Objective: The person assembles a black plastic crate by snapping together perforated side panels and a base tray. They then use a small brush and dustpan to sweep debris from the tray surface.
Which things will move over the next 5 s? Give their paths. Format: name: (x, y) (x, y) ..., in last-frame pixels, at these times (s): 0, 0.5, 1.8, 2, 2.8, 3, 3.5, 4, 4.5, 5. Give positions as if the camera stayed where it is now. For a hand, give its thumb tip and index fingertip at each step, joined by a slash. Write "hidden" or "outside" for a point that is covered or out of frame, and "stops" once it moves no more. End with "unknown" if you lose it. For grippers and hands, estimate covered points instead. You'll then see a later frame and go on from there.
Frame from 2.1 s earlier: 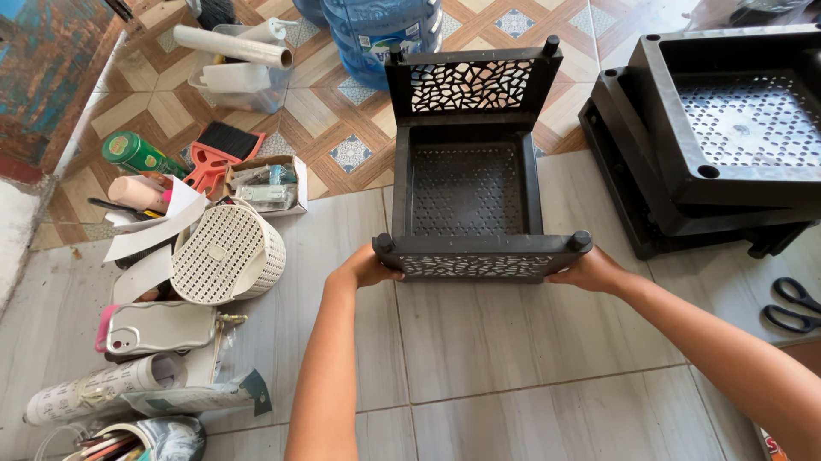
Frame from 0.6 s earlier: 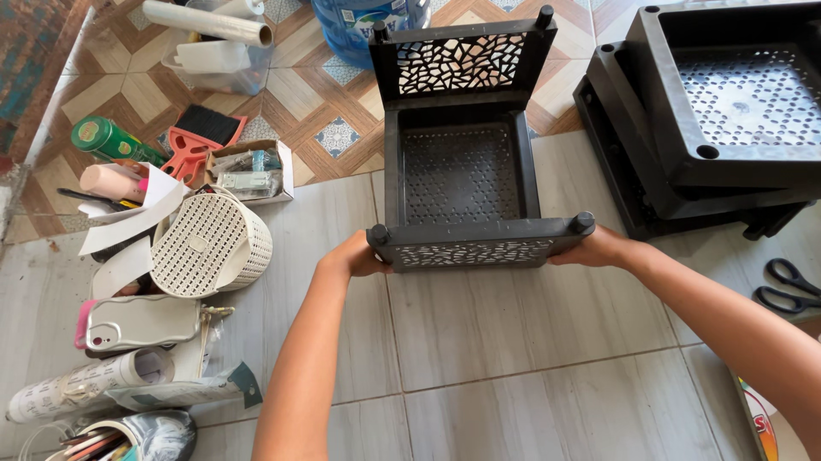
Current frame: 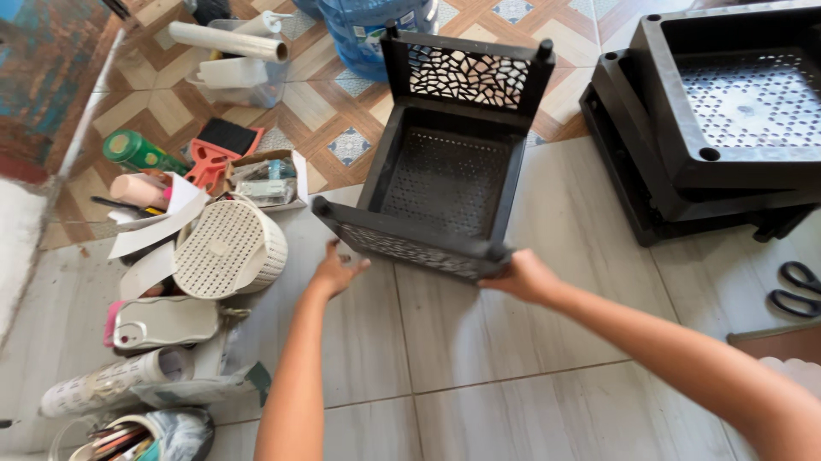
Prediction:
black perforated base tray: (443, 182) (399, 215) (404, 245) (405, 250) (404, 249) (402, 248) (410, 264) (410, 269) (417, 275) (416, 263)
black lattice side panel: (408, 246) (308, 255) stops
black lattice side panel: (466, 77) (468, 119) (468, 119) (500, 200) (501, 203) (501, 202) (510, 218) (517, 226) (520, 162) hidden
left hand: (368, 264)/(343, 245) (454, 352)/(444, 334) (526, 278)/(491, 254) (529, 288)/(481, 245) (520, 299)/(482, 239) (519, 299)/(482, 238) (475, 262)/(467, 235) (467, 246)/(461, 214) (474, 267)/(461, 220) (449, 264)/(420, 229)
right hand: (484, 285)/(492, 273) (469, 255)/(471, 256) (514, 176)/(547, 148) (489, 188)/(508, 132) (503, 186)/(492, 130) (505, 186)/(494, 130) (485, 174)/(506, 136) (486, 155)/(499, 116) (511, 83)/(543, 32) unknown

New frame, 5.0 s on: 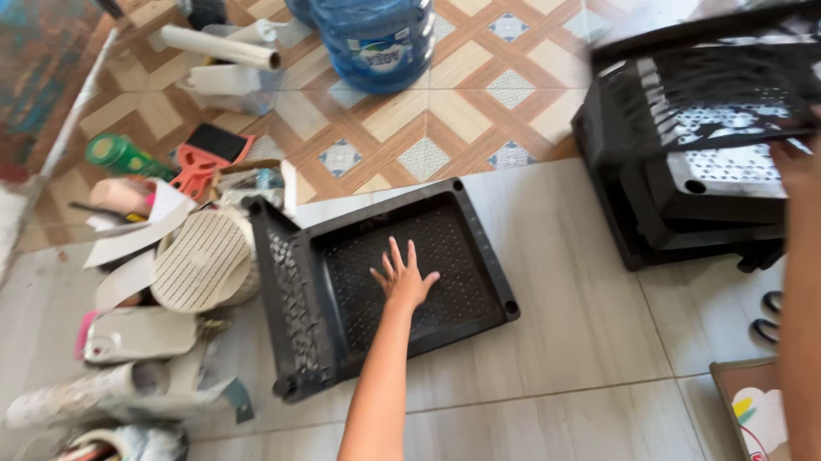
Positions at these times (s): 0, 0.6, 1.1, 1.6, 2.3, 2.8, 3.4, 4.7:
black perforated base tray: (404, 275) (404, 277) (430, 276) (430, 272) (425, 274) (419, 277) (413, 277) (396, 296)
black lattice side panel: (290, 301) (265, 297) (273, 298) (274, 296) (267, 295) (272, 296) (263, 288) (293, 238)
left hand: (438, 276)/(410, 240) (313, 244)/(267, 221) (323, 275)/(285, 244) (318, 274)/(286, 241) (322, 271)/(289, 238) (309, 265)/(278, 238) (328, 318)/(280, 280) (318, 259)/(287, 233)

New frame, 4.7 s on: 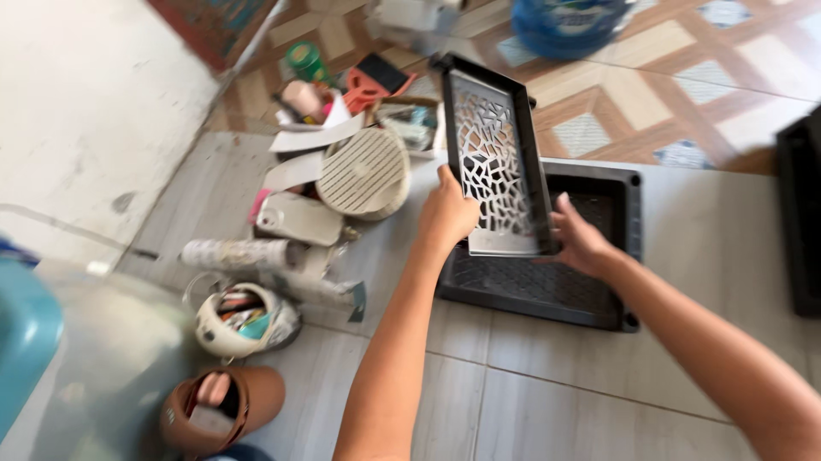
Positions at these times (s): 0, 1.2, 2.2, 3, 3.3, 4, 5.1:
black perforated base tray: (558, 262) (558, 262) (553, 221) (585, 165) stops
black lattice side panel: (494, 164) outside hidden hidden hidden hidden hidden
small orange brush with black bristles: (377, 78) (377, 78) (377, 78) (377, 78) (377, 78) (368, 72) (325, 33)
small coral dustpan: (371, 87) (371, 87) (371, 87) (371, 87) (371, 87) (366, 79) (329, 44)
left hand: (465, 199)/(441, 167) (553, 188)/(546, 189) (466, 221)/(442, 223) (413, 99)/(447, 96) (326, 85)/(361, 72) (243, 87)/(273, 68) (323, 67)/(339, 65)
right hand: (555, 206)/(539, 224) outside (628, 261)/(657, 241) (513, 102)/(508, 119) (436, 48)/(418, 74) (368, 106)/(356, 90) (346, 85)/(323, 67)

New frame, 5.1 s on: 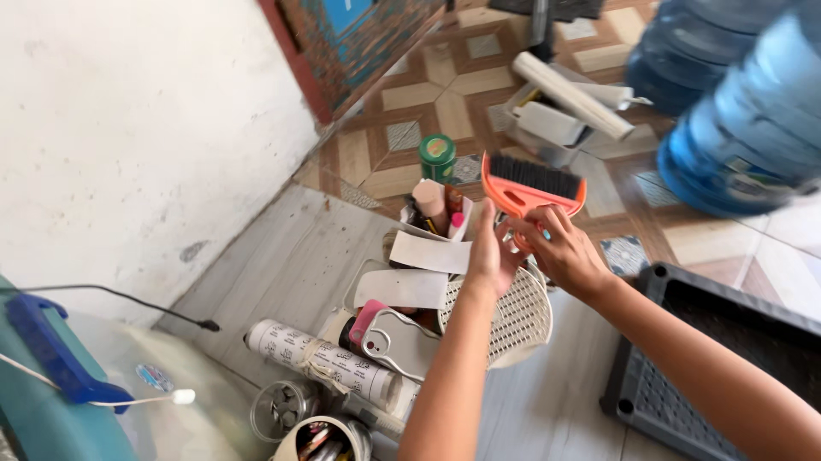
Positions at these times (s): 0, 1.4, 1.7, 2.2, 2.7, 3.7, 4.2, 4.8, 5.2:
black perforated base tray: (725, 371) (725, 371) (725, 371) (721, 392) (725, 397) (740, 410) (756, 419) (748, 415) (743, 413)
small orange brush with black bristles: (530, 191) (802, 398) (785, 416) (726, 358) (816, 349) (762, 342) (684, 331) (817, 350) outside
small coral dustpan: (532, 205) (519, 357) (542, 369) stops
left hand: (494, 205)/(504, 202) (476, 372)/(467, 362) (565, 389)/(543, 366) (599, 399)/(576, 385) (599, 407)/(575, 392) (603, 425)/(572, 401) (609, 439)/(577, 413) (606, 435)/(573, 406) (596, 427)/(565, 385)
right hand: (525, 245)/(512, 222) (813, 413)/(807, 402) outside/(810, 396) (741, 364)/(733, 355) (812, 360)/(809, 359) (764, 358)/(770, 353) (707, 342)/(702, 334) (794, 356)/(794, 355) outside

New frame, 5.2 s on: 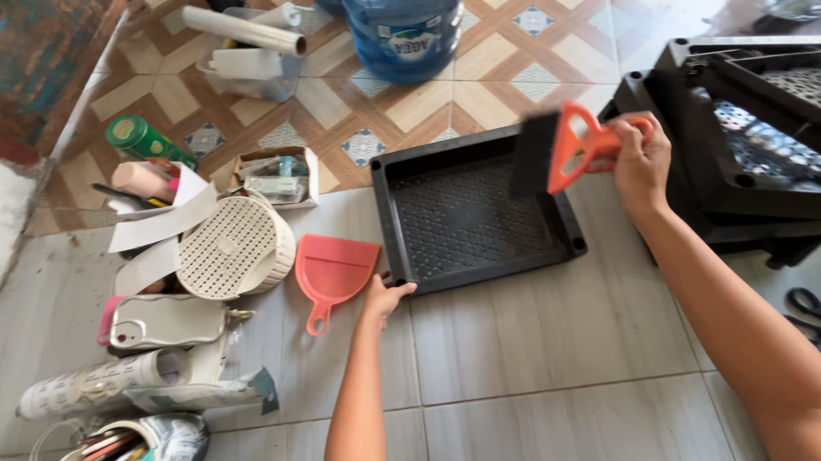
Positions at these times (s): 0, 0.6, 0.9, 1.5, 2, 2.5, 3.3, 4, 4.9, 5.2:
black perforated base tray: (472, 209) (477, 206) (491, 202) (490, 203) stops
small orange brush with black bristles: (564, 149) (551, 197) (505, 261) (560, 164) (488, 176) (487, 189) (489, 114) (434, 203) (586, 75) (592, 73)
left hand: (413, 287)/(389, 273) (409, 279)/(385, 267) (453, 269)/(423, 232) (470, 295)/(462, 260) (450, 287)/(456, 270) (453, 284)/(459, 273) (456, 290)/(463, 276) stops
right hand: (620, 123)/(613, 126) (560, 204)/(543, 185) (530, 277)/(497, 265) (584, 172)/(576, 159) (523, 174)/(507, 165) (515, 184)/(504, 183) (498, 166)/(479, 157) (441, 225)/(434, 223) (586, 116)/(578, 115) (585, 109)/(577, 108)

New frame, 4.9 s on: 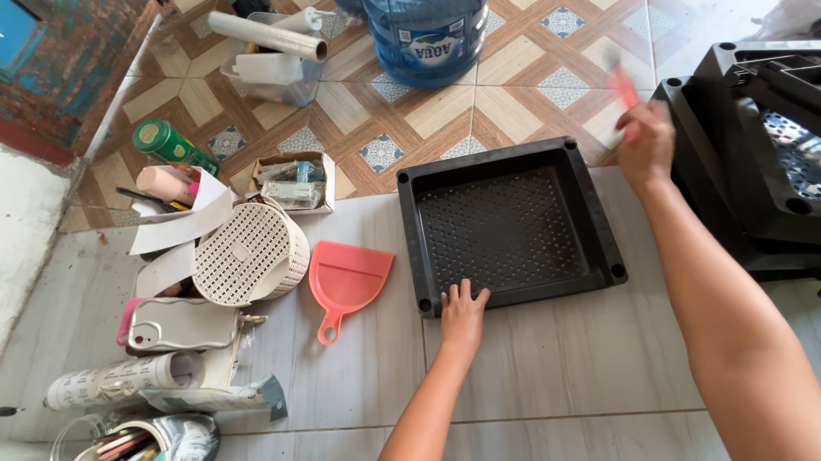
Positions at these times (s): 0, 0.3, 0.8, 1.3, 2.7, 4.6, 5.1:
black perforated base tray: (508, 225) (509, 226) (509, 226) (509, 227) (507, 230) (505, 237) (504, 246)
small orange brush with black bristles: (623, 87) (630, 85) (588, 126) (612, 81) (537, 89) (511, 92) (445, 208)
left hand: (473, 308)/(484, 294) (473, 310)/(483, 295) (475, 308)/(484, 294) (471, 311)/(482, 296) (478, 315)/(485, 301) (445, 289)/(408, 263) (388, 270)/(368, 268)
right hand: (621, 131)/(613, 130) (620, 123)/(612, 122) (609, 135)/(598, 136) (624, 118)/(606, 110) (547, 124)/(545, 121) (485, 128)/(477, 122) (481, 219)/(478, 219)

